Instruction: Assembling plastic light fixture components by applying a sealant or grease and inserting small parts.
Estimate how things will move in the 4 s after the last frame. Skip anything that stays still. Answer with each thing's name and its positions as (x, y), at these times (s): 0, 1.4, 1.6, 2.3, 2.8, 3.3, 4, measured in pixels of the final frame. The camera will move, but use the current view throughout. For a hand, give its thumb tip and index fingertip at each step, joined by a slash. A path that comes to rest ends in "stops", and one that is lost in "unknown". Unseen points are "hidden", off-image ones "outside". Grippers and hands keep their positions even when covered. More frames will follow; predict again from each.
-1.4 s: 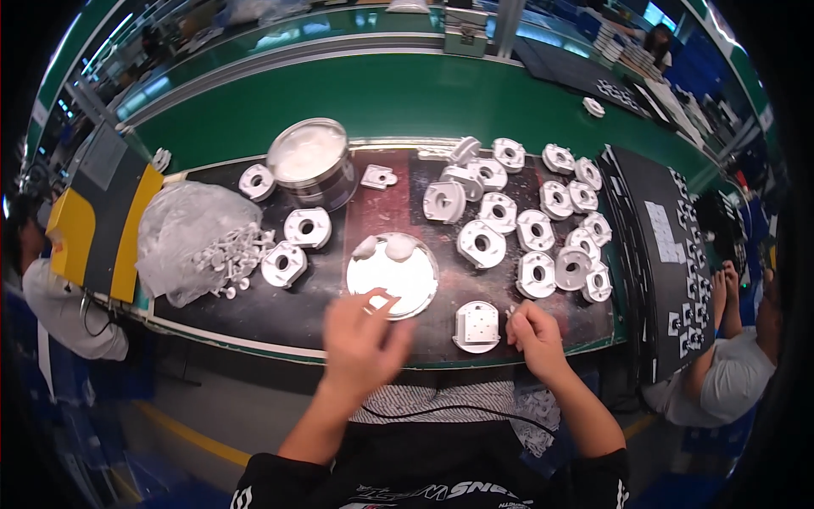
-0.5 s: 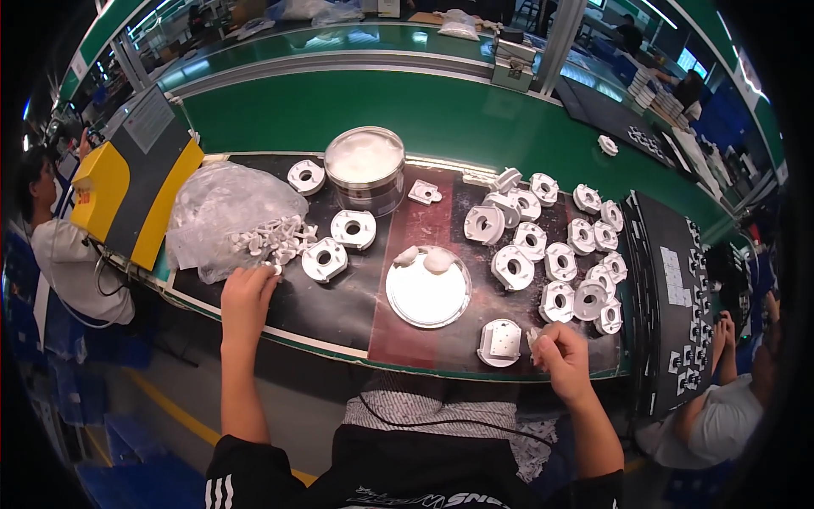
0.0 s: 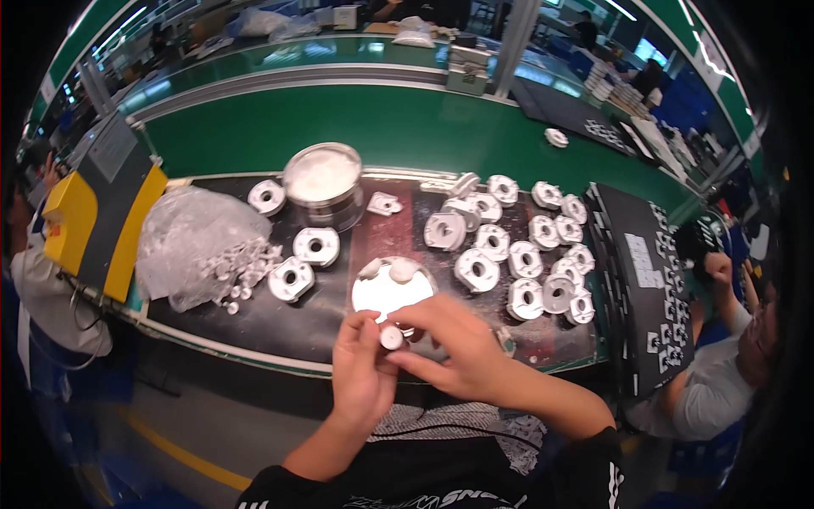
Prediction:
small white round-headed pin: (390, 336) (420, 270) (417, 270) (422, 271) (459, 353) (479, 366) (484, 317)
left hand: (355, 324)/(362, 316) (368, 338)/(354, 329) (368, 339)/(355, 330) (370, 340)/(359, 330) (457, 364)/(457, 345) (467, 372)/(469, 362) (475, 368)/(462, 321)
right hand: (399, 359)/(393, 325) (431, 278)/(429, 270) (429, 279)/(427, 272) (429, 282)/(429, 275) (462, 359)/(453, 362) (487, 363)/(484, 355) (488, 312)/(487, 312)

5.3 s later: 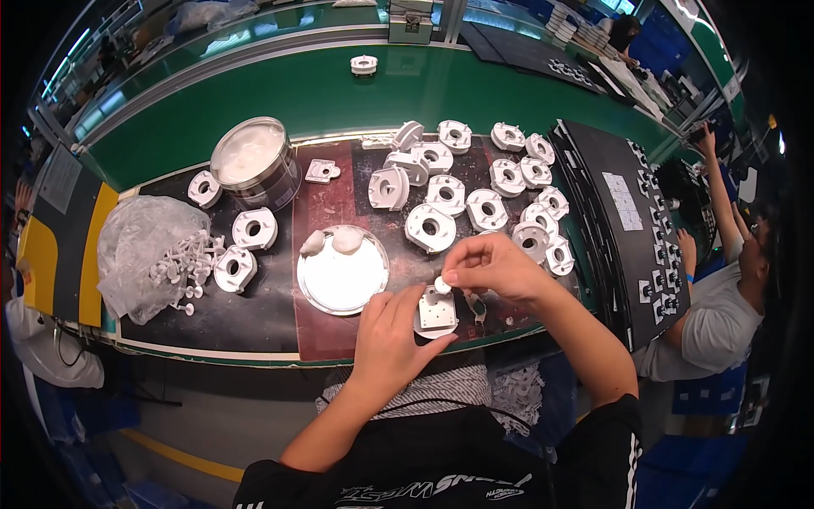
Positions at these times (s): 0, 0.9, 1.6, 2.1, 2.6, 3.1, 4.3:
white plastic housing with square plate: (436, 314) (436, 316) (434, 314) (431, 313) (412, 319) (154, 191) (207, 121)
small white round-headed pin: (443, 285) (444, 287) (439, 283) (432, 285) (409, 293) (153, 172) hidden
white round plastic housing: (364, 65) (364, 65) (364, 65) (364, 65) (364, 65) (364, 65) (444, 320)
left hand: (447, 337)/(423, 289) (445, 338)/(425, 290) (443, 337)/(421, 290) (442, 335)/(410, 276) (428, 346)/(380, 272) (184, 226)/(137, 173) (179, 135)/(177, 118)
right hand: (446, 279)/(447, 277) (446, 282)/(444, 280) (444, 275)/(442, 275) (436, 279)/(435, 278) (432, 253)/(430, 263) (289, 99)/(285, 74) (447, 334)/(422, 310)

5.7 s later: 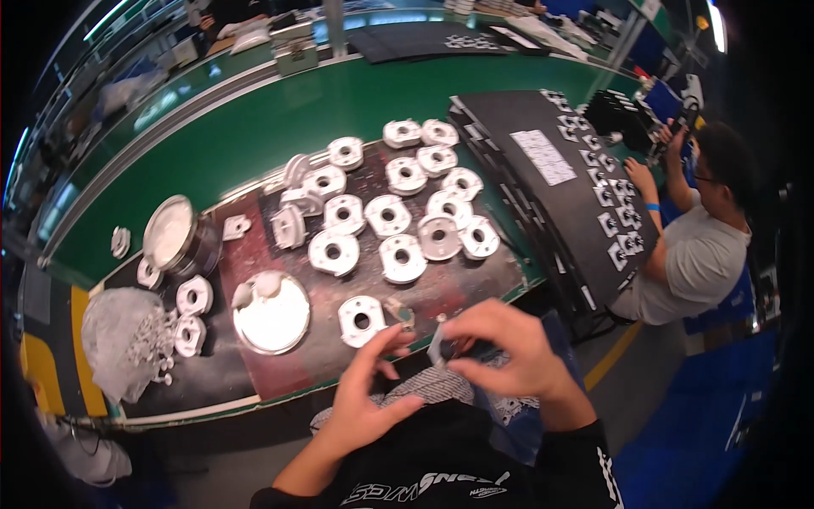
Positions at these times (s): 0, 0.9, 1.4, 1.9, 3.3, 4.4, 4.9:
square perforated plate: (438, 347) (382, 372) (370, 322) (371, 321) (362, 322) stops
small white round-headed pin: hidden hidden hidden hidden (166, 380) (301, 363) (278, 320)
left hand: (419, 399)/(395, 332) (381, 393)/(375, 353) (377, 351)/(343, 285) (386, 350)/(360, 306) (174, 370)/(161, 364) (323, 386)/(296, 356) (276, 362)/(254, 354)
right hand: (460, 356)/(452, 322) (404, 381)/(405, 350) (380, 316)/(400, 296) (378, 315)/(402, 296) (412, 300)/(425, 304) (317, 367)/(301, 357) (297, 314)/(284, 308)

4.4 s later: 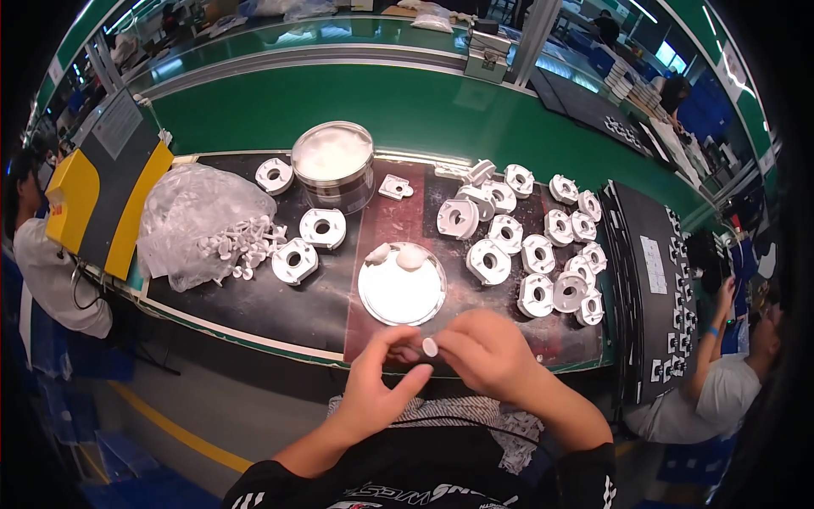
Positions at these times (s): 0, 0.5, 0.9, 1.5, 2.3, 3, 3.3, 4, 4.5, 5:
small white round-headed pin: (430, 346) (418, 295) (422, 260) (424, 256) (480, 358) (492, 372) (516, 327) (503, 309) stops
left hand: (425, 374)/(416, 337) (382, 331)/(368, 314) (376, 331)/(362, 315) (377, 331)/(365, 314) (477, 378)/(478, 354) (479, 382)/(479, 369) (491, 368)/(485, 322) stops
right hand: (440, 356)/(438, 341) (439, 299)/(435, 288) (434, 265)/(434, 259) (433, 263)/(434, 255) (479, 371)/(469, 368) (499, 367)/(495, 362) (516, 323)/(511, 320) (505, 306)/(503, 303) stops

